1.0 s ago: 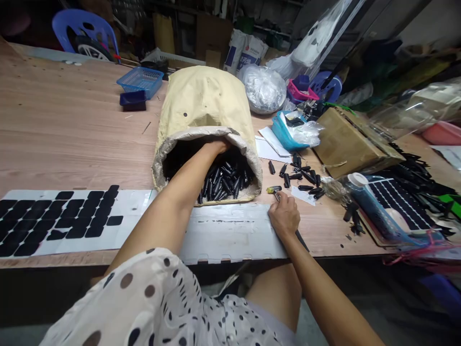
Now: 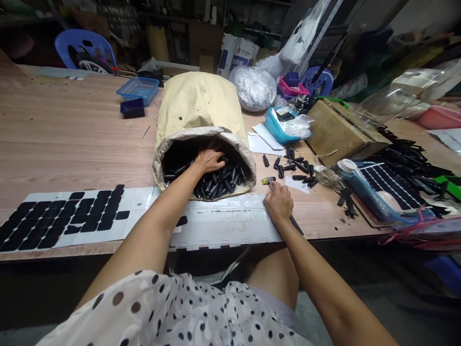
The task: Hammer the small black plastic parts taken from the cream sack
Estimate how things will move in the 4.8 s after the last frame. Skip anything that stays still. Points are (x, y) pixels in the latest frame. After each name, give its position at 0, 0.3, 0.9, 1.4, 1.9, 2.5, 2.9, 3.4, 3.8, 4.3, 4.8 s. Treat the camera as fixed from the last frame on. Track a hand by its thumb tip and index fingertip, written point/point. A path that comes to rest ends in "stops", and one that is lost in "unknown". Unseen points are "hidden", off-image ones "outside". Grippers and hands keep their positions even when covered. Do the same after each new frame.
small yellow-faced hammer: (272, 187) (271, 187) (271, 185) (271, 185) (271, 185) (271, 185) (271, 185) (275, 185) (259, 206) (253, 207) (277, 193)
black plastic part: hidden hidden (213, 192) (210, 190) (206, 187) (208, 186) (244, 204) (241, 202) stops
left hand: (222, 162)/(224, 157) (218, 166)/(225, 156) (214, 193)/(213, 190) (210, 193)/(209, 189) (204, 189)/(205, 187) (207, 189)/(205, 185) (236, 205)/(239, 202) (234, 204)/(236, 200) (236, 204)/(238, 201) stops
right hand: (271, 192)/(272, 184) (270, 191)/(271, 183) (270, 190)/(270, 182) (270, 190)/(270, 182) (269, 190)/(270, 182) (269, 190)/(270, 182) (269, 189)/(270, 182) (274, 188)/(271, 180) (262, 211)/(254, 201) (255, 212)/(246, 201) (277, 197)/(272, 188)

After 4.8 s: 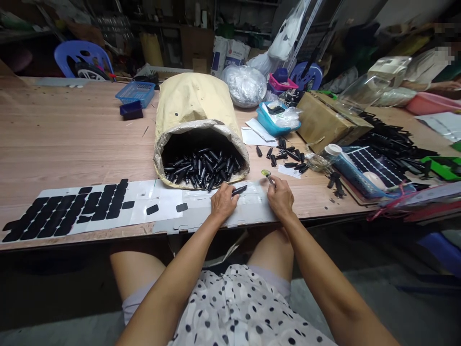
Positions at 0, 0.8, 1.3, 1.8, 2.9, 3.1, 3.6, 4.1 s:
small yellow-faced hammer: (272, 182) (268, 181) (269, 181) (269, 182) (267, 181) (267, 182) (255, 189) (246, 192)
black plastic part: (239, 190) (232, 255) hidden hidden hidden hidden hidden hidden
left hand: (236, 195)/(236, 191) (224, 253)/(230, 251) unknown
right hand: (271, 185)/(267, 177) (269, 185)/(268, 179) (269, 186)/(268, 179) (268, 186)/(268, 179) (267, 187)/(267, 179) (267, 186)/(267, 179) (259, 193)/(252, 185) (249, 197)/(241, 189)

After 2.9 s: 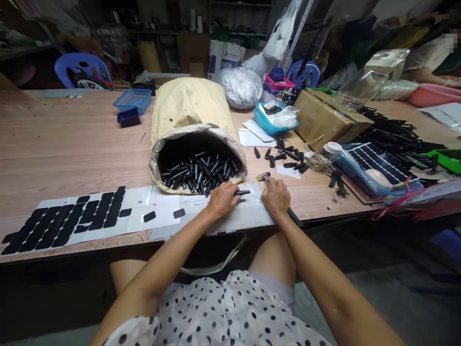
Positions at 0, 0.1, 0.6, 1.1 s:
small yellow-faced hammer: (267, 183) (267, 183) (255, 192) (245, 195)
right hand: (268, 188)/(267, 181) (267, 188)/(267, 180) (258, 196)/(251, 187) (248, 200)/(240, 191)

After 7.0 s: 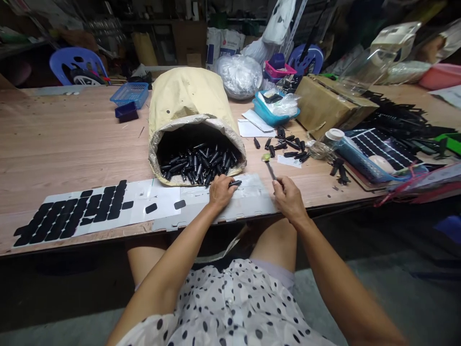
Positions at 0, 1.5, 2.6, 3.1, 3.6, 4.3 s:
small yellow-faced hammer: (272, 173) (270, 175) (270, 174) (269, 174) (269, 174) (258, 182)
black plastic part: hidden hidden hidden (202, 170) (230, 182) (237, 184)
left hand: (234, 186)/(235, 183) (235, 184)/(235, 185) (223, 249)/(225, 242) (206, 174)/(203, 170) (229, 185)/(229, 181) (236, 186)/(236, 184)
right hand: (273, 182)/(269, 181) (273, 179)/(270, 175) (272, 179)/(271, 174) (271, 179)/(271, 174) (270, 178)/(271, 175) (263, 190)/(256, 180)

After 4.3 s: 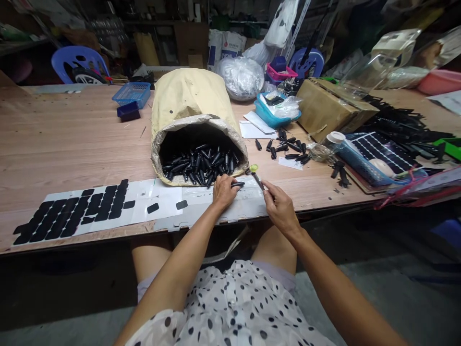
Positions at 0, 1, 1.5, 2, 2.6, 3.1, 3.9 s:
small yellow-faced hammer: (259, 183) (272, 173) (271, 173) (272, 172) (271, 172) (270, 173) (253, 193)
black plastic part: hidden hidden hidden hidden (200, 161) (237, 185) (237, 185)
left hand: (237, 187)/(237, 185) (239, 186)/(240, 184) (221, 248)/(224, 245) unknown
right hand: (265, 191)/(258, 181) (274, 177)/(272, 172) (272, 177)/(272, 173) (273, 178)/(272, 173) (272, 178)/(272, 173) (271, 177)/(271, 173) (258, 200)/(251, 191)

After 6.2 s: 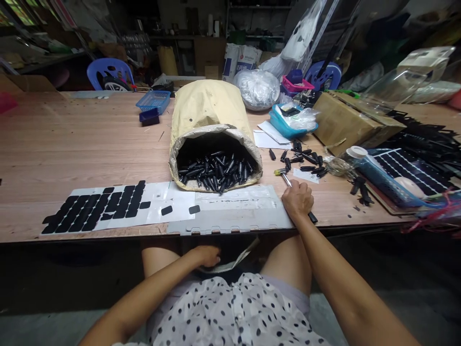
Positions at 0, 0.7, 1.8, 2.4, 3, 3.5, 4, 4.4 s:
small yellow-faced hammer: (287, 182) (286, 181) (285, 183) (264, 201) (280, 188) (285, 183) stops
black plastic part: hidden hidden (249, 194) (248, 194) (249, 194) (265, 246) hidden hidden
right hand: (289, 187)/(289, 183) (288, 187)/(287, 183) (288, 191)/(284, 181) (270, 208)/(261, 198) (283, 196)/(277, 188) (286, 190)/(285, 184) stops

